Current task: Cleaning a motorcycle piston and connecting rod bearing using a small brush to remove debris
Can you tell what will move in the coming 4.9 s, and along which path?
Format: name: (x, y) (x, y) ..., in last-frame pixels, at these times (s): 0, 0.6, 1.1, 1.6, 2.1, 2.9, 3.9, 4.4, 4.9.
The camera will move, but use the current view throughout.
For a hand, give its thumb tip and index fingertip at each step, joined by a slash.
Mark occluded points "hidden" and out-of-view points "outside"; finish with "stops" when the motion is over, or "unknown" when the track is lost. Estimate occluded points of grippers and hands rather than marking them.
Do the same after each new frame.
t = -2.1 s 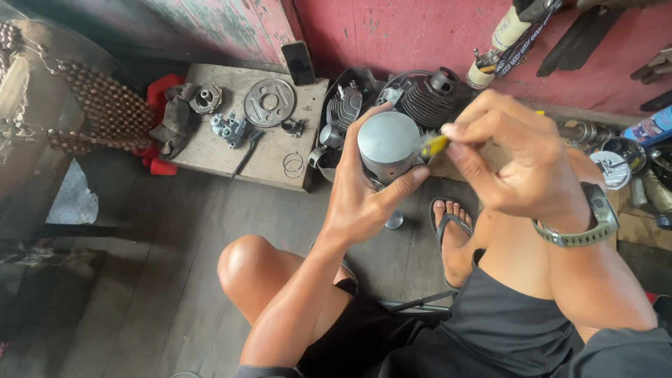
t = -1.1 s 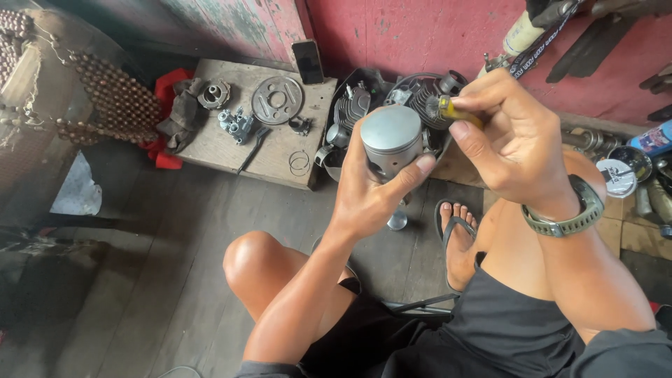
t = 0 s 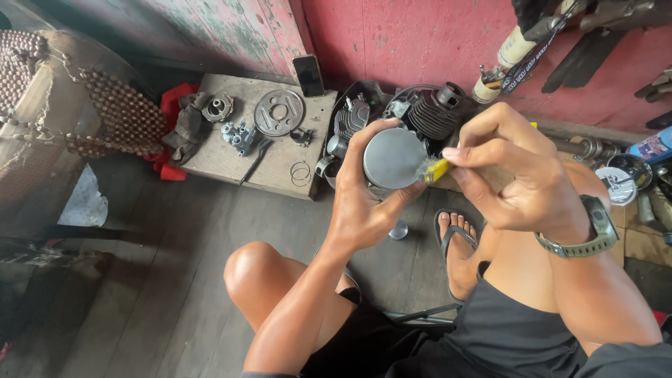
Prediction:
silver piston with connecting rod: (395, 160) (392, 158) (390, 156) (362, 156) (372, 149) (384, 145) (427, 156) (438, 169) (437, 189)
small yellow brush: (441, 167) (442, 153) (440, 165) (477, 155) (443, 186) (433, 190) (518, 113) (536, 111) (532, 111)
left hand: (421, 180)/(393, 123) (424, 179)/(390, 122) (424, 181)/(384, 135) (313, 133)/(383, 113) (318, 123)/(400, 96) (339, 115)/(413, 89) (390, 147)/(423, 153) (402, 163)/(439, 180) (398, 173)/(448, 187)
right hand: (456, 163)/(448, 156) (458, 151)/(454, 148) (459, 164)/(452, 154) (478, 160)/(475, 145) (446, 197)/(441, 181) (445, 204)/(439, 187) (488, 117)/(499, 106) (513, 98)/(527, 85) (504, 95)/(506, 90)

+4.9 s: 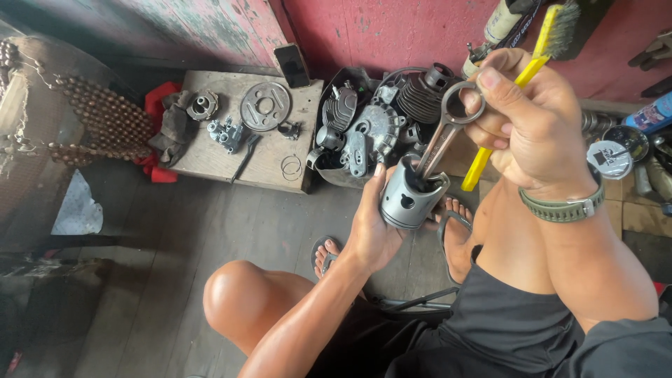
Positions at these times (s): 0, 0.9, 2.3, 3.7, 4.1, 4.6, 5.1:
silver piston with connecting rod: (422, 178) (410, 194) (378, 180) stops
small yellow brush: (514, 92) (477, 104) (400, 164) (409, 144) (408, 146) (404, 163) (412, 143)
left hand: (383, 164)/(435, 176) (379, 186)/(412, 181) (355, 178)/(380, 167) (356, 181)/(378, 166) (354, 180)/(378, 168) (356, 183)/(375, 172) (355, 184)/(374, 177)
right hand: (485, 77)/(487, 71) (454, 94)/(444, 95) (418, 168)/(418, 169) (421, 149)/(433, 159) (426, 151)/(424, 152) (419, 164)/(424, 168) (423, 147)/(439, 160)

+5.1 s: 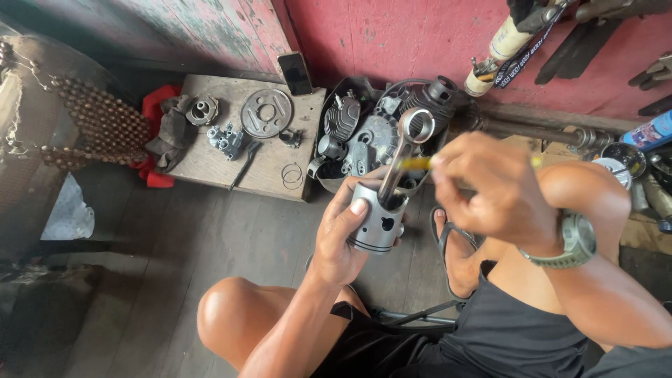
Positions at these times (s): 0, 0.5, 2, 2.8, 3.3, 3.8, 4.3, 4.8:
small yellow brush: (424, 163) (431, 154) (425, 161) (425, 181) (433, 167) (417, 189) (435, 162) (431, 164)
left hand: (365, 203)/(384, 194) (366, 204)/(384, 196) (363, 205)/(382, 198) (378, 223)/(388, 199) (382, 231)/(388, 204) (374, 222)/(384, 201) (387, 228)/(390, 201) (394, 226)/(388, 198)
right hand: (435, 167)/(451, 181) (444, 158)/(456, 169) (438, 161)/(456, 180) (442, 181)/(446, 185) (450, 169)/(456, 172) (434, 191)/(440, 197) (452, 164)/(456, 168) (449, 172)/(453, 167)

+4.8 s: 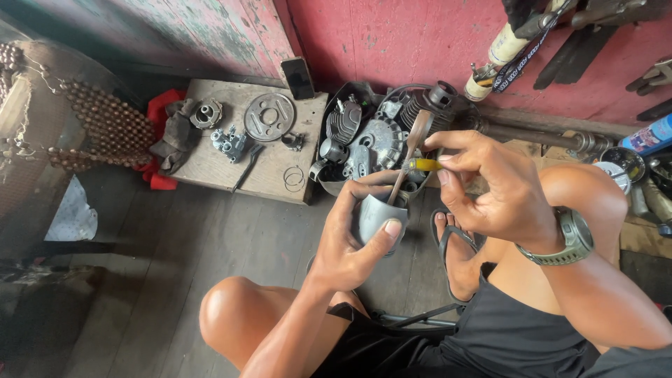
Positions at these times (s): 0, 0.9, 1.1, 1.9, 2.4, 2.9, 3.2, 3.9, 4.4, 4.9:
silver piston with connecting rod: (386, 209) (389, 206) (387, 205) (392, 207) (390, 208) (392, 208) (395, 211) (395, 211) (400, 217) (387, 202)
small yellow brush: (430, 165) (436, 159) (427, 172) (434, 166) (443, 155) (457, 143) (461, 140) (447, 155) (457, 146) (433, 151)
left hand: (394, 225)/(389, 198) (404, 225)/(391, 196) (402, 224)/(389, 197) (407, 226)/(393, 195) (406, 228)/(393, 198) (406, 230)/(393, 198) (408, 231)/(396, 199) (409, 230)/(395, 200) (409, 238)/(399, 205) (395, 225)/(383, 172)
right hand: (448, 172)/(452, 168) (450, 159)/(454, 172) (441, 167)/(451, 183) (441, 165)/(454, 184) (453, 154)/(467, 174) (474, 142)/(477, 158) (480, 140)/(481, 156) (460, 153)/(470, 176) (431, 166)/(461, 142) (391, 179)/(409, 155)

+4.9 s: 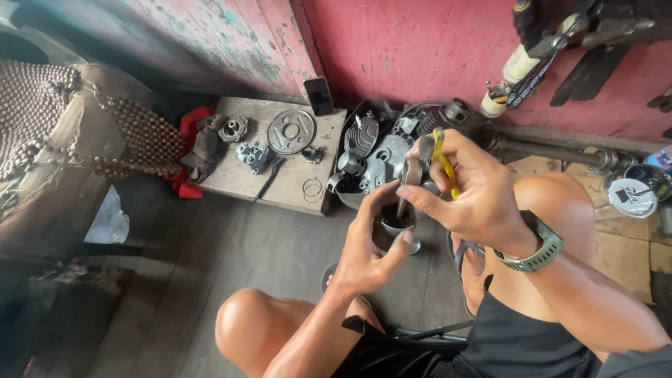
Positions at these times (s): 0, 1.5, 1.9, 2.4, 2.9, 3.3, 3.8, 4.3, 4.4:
silver piston with connecting rod: (400, 210) (376, 230) (383, 235) (387, 234) (386, 239) (396, 277) (392, 288) stops
small yellow brush: (444, 163) (417, 207) (418, 229) (417, 230) (435, 181) (439, 176) (428, 184) (418, 214) (420, 206)
left hand: (408, 232)/(397, 182) (360, 242)/(386, 226) (372, 247)/(392, 226) (375, 245)/(394, 227) (354, 215)/(393, 204) (367, 196)/(392, 192) (384, 199)/(408, 201) (390, 203)/(412, 209) (390, 203)/(410, 209)
right hand: (404, 188)/(422, 166) (421, 210)/(418, 204) (418, 228)/(424, 222) (416, 226)/(427, 226) (435, 172)/(450, 179) (442, 166)/(454, 169) (428, 177)/(443, 176) (413, 204)/(435, 207) (419, 199)/(441, 197)

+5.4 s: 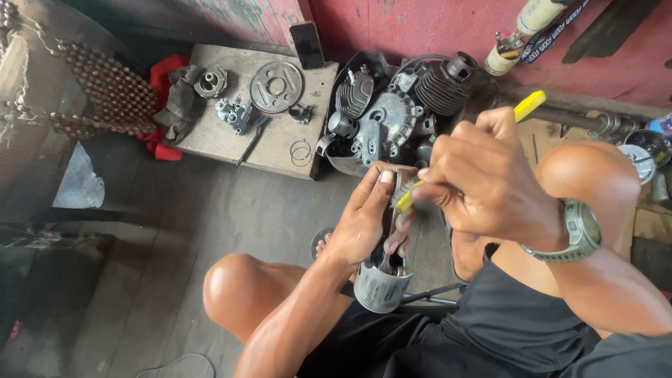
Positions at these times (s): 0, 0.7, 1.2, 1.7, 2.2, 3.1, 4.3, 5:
silver piston with connecting rod: (383, 268) (384, 270) (384, 268) (384, 268) (379, 269) (398, 255) (390, 251) (394, 221)
small yellow brush: (416, 193) (426, 172) (421, 184) (416, 194) (430, 142) (443, 142) (433, 140) (438, 154)
left hand: (391, 174)/(413, 181) (390, 174)/(410, 186) (387, 171)/(410, 182) (389, 172)/(413, 182) (386, 169)/(414, 180) (408, 192)/(423, 166) (391, 183)/(410, 173) (405, 184)/(390, 131)
right hand: (410, 187)/(434, 186) (428, 163)/(457, 160) (423, 162)/(441, 176) (413, 191)/(437, 184) (426, 169)/(410, 146) (427, 160)/(412, 138) (445, 142)/(446, 137) (455, 157)/(452, 148)

